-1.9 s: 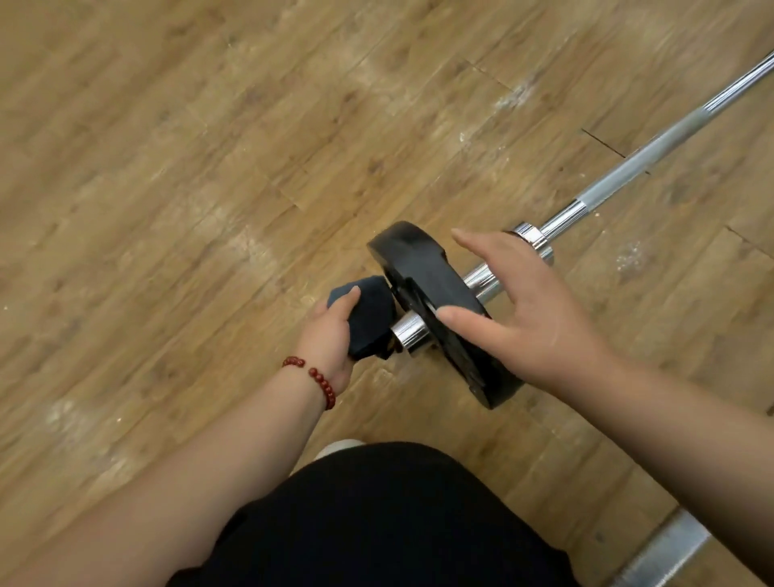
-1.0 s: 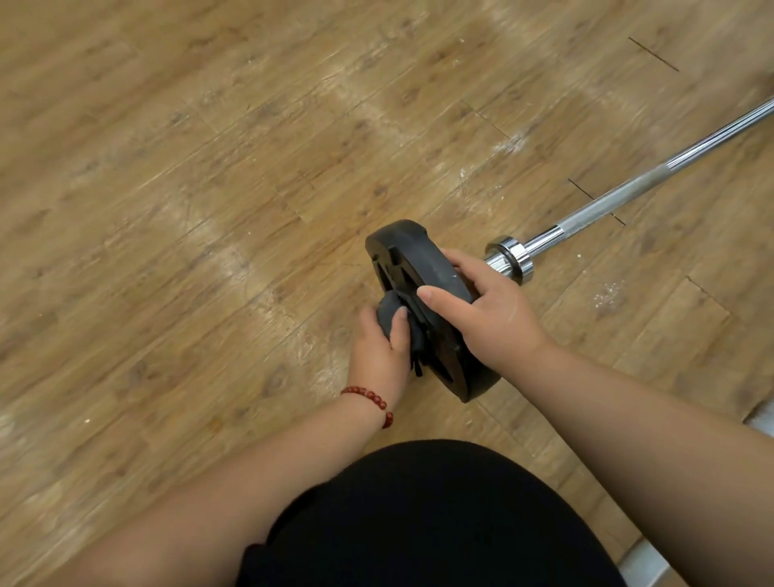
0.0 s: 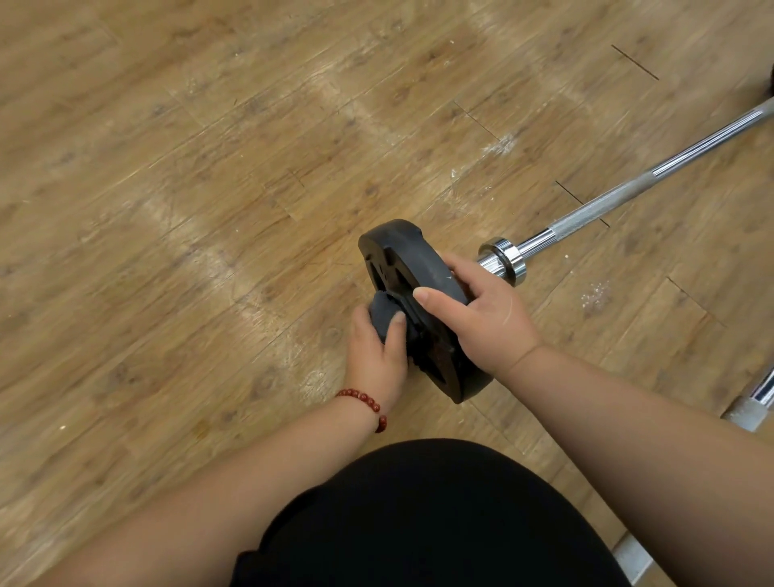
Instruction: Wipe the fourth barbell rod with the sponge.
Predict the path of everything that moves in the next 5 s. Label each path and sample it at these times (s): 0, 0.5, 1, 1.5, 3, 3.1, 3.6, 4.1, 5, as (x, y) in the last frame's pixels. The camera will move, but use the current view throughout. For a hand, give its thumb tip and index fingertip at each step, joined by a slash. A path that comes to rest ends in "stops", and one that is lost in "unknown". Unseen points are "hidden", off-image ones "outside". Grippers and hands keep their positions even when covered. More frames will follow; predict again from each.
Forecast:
dark gray and yellow cleaning cloth: (389, 318) (392, 324) (393, 321) (380, 256) (455, 276) (481, 259) (460, 272) (479, 261) (485, 323)
left hand: (399, 305)/(391, 300) (394, 301)/(388, 297) (394, 309)/(399, 293) (399, 253)/(406, 234) (437, 238)/(448, 245) (437, 235)/(448, 242) (439, 239)/(449, 247) (444, 239)/(452, 247) (449, 257)/(460, 260)
right hand: (418, 288)/(415, 260) (419, 291)/(415, 268) (421, 281)/(415, 256) (421, 263)/(442, 200) (470, 322)/(444, 295) (505, 310)/(475, 268) (461, 313)/(443, 277) (512, 308)/(480, 257) (497, 284)/(472, 291)

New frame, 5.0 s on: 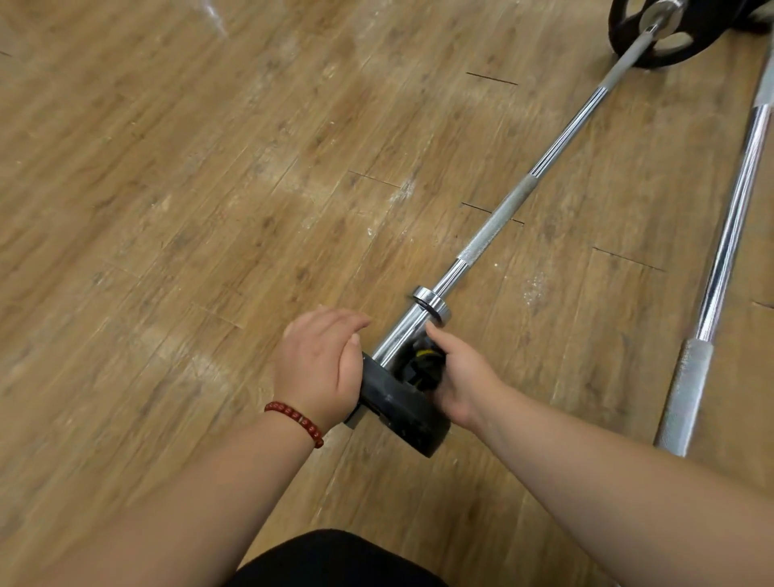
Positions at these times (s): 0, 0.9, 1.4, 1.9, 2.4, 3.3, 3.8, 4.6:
dark gray and yellow cleaning cloth: (423, 366) (423, 362) (428, 363) (443, 349) (454, 310) (418, 335) (445, 297) (449, 308)
left hand: (347, 333)/(368, 326) (352, 330)/(369, 324) (354, 334)/(372, 330) (355, 337)/(373, 330) (336, 318)/(343, 291) (358, 340)/(369, 316) (352, 332)/(367, 310) (367, 334)/(379, 312)
right hand: (419, 328)/(403, 340) (409, 358)/(403, 343) (415, 360)/(408, 347) (440, 347)/(433, 333) (458, 314)/(432, 288) (402, 332)/(402, 337) (443, 285)/(424, 267) (440, 305)/(432, 296)

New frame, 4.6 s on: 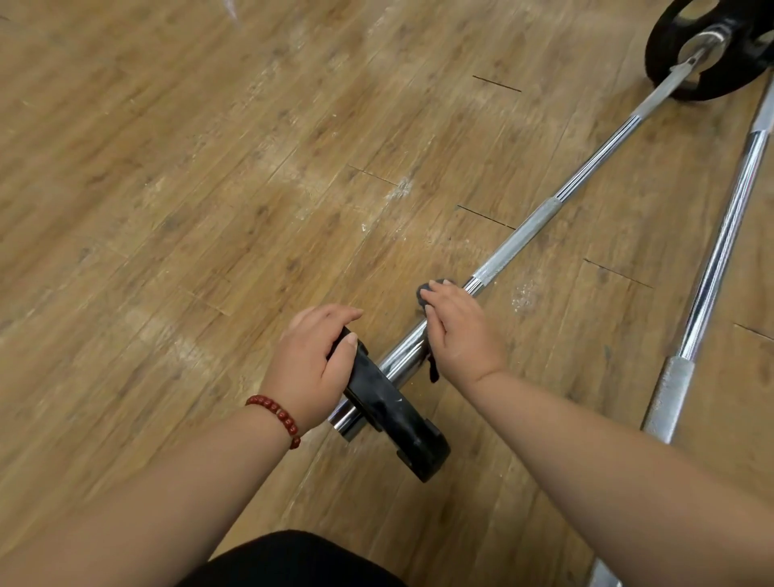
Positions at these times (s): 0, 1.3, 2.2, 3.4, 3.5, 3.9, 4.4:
dark gray and yellow cleaning cloth: (435, 309) (495, 257) (501, 328) (516, 311) (514, 307) (522, 293) (515, 291)
left hand: (349, 329)/(364, 308) (457, 312)/(424, 283) (503, 351)/(449, 314) (523, 371)/(463, 341) (517, 369)/(461, 340) (514, 368)/(462, 343) (515, 363)/(461, 335)
right hand: (426, 305)/(419, 296) (494, 269)/(476, 244) (500, 337)/(460, 312) (534, 319)/(505, 303) (528, 316)/(508, 299) (531, 291)/(504, 268) (510, 308)/(487, 286)

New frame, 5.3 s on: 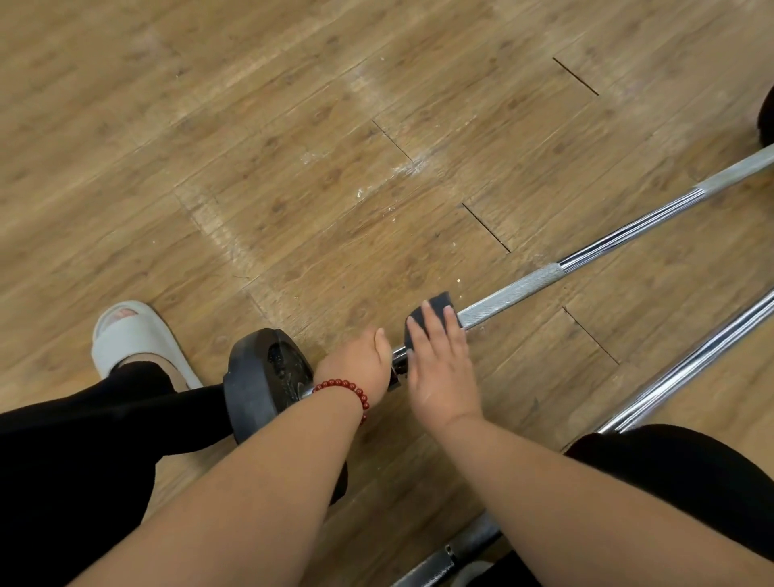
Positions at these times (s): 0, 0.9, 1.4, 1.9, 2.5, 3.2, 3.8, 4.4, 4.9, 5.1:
dark gray and yellow cleaning cloth: (431, 322) (465, 325) (436, 331) (440, 309) (454, 284) (446, 292) (441, 306) (486, 288) (486, 287) (504, 284)
left hand: (382, 325)/(381, 352) (392, 319)/(388, 349) (405, 308)/(383, 345) (399, 284)/(385, 325) (431, 255)/(423, 303) (406, 312)/(407, 325) (413, 319)/(414, 327) (409, 320)/(411, 327) (411, 320)/(411, 330) (430, 315)/(431, 320)
right hand: (410, 349)/(412, 324) (452, 321)/(494, 305) (458, 303)/(478, 302) (479, 293)/(451, 285) (485, 257)/(489, 265) (442, 281)/(456, 267) (423, 292)/(432, 300) (487, 267)/(493, 266) (458, 284)/(464, 279) (499, 259)/(499, 267)

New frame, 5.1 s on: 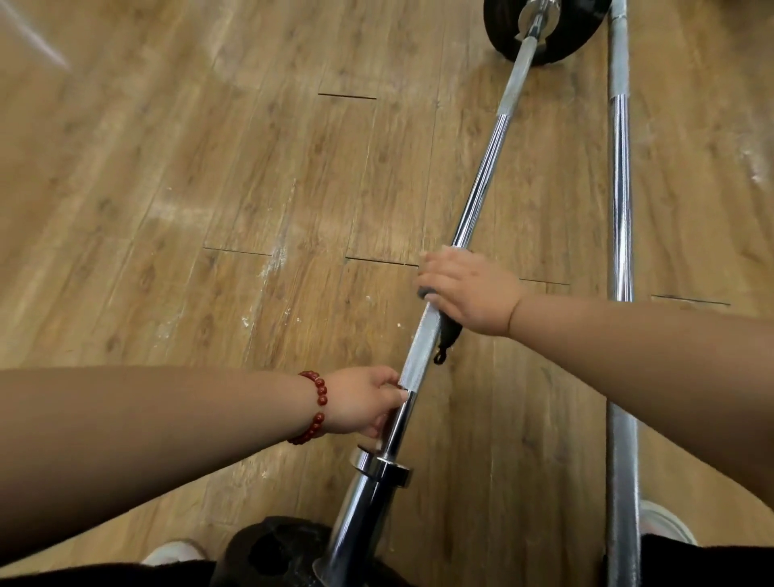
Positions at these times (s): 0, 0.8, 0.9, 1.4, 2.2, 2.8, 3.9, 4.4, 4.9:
dark gray and yellow cleaning cloth: (443, 303) (439, 301) (442, 284) (433, 299) (436, 296) (456, 267) (474, 230) (475, 217) (461, 239)
left hand: (407, 388)/(410, 387) (415, 327)/(416, 363) (411, 324)/(413, 363) (406, 321)/(409, 354) (416, 328)/(415, 366) (420, 332)/(419, 369) (455, 268)/(450, 287) (449, 268)/(446, 292) (446, 266)/(446, 294)
right hand: (423, 288)/(424, 290) (463, 265)/(452, 260) (466, 248)/(457, 246) (453, 262)/(446, 262) (425, 309)/(417, 313) (437, 271)/(434, 265) (460, 226)/(445, 201) (478, 186)/(493, 166) (480, 196)/(482, 189)

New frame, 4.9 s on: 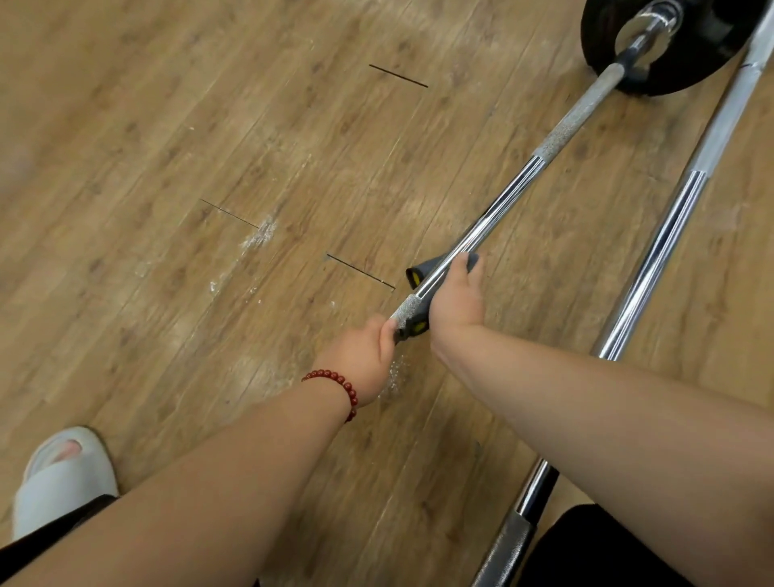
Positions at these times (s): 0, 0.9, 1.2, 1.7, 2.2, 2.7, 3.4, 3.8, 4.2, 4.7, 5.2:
dark gray and yellow cleaning cloth: (433, 286) (462, 263) (469, 258) (489, 252) (500, 237) (512, 205) (484, 211) (499, 202) (518, 191) (538, 152) (541, 139)
left hand: (393, 315)/(388, 341) (422, 291)/(417, 314) (433, 296)/(427, 309) (437, 296)/(423, 299) (463, 271)/(451, 287) (488, 225)/(485, 253) (474, 207)/(468, 233) (473, 202)/(465, 232) (493, 197)/(477, 225) (523, 159)/(517, 185) (531, 142)/(526, 169)
right hand: (464, 249)/(479, 237) (442, 274)/(440, 266) (446, 281)/(440, 277) (469, 257)/(454, 246) (478, 240)/(468, 226) (507, 200)/(501, 178) (512, 192)/(498, 190) (528, 177)/(519, 173) (529, 162)/(555, 143) (536, 146)/(542, 116) (539, 144)/(539, 111)

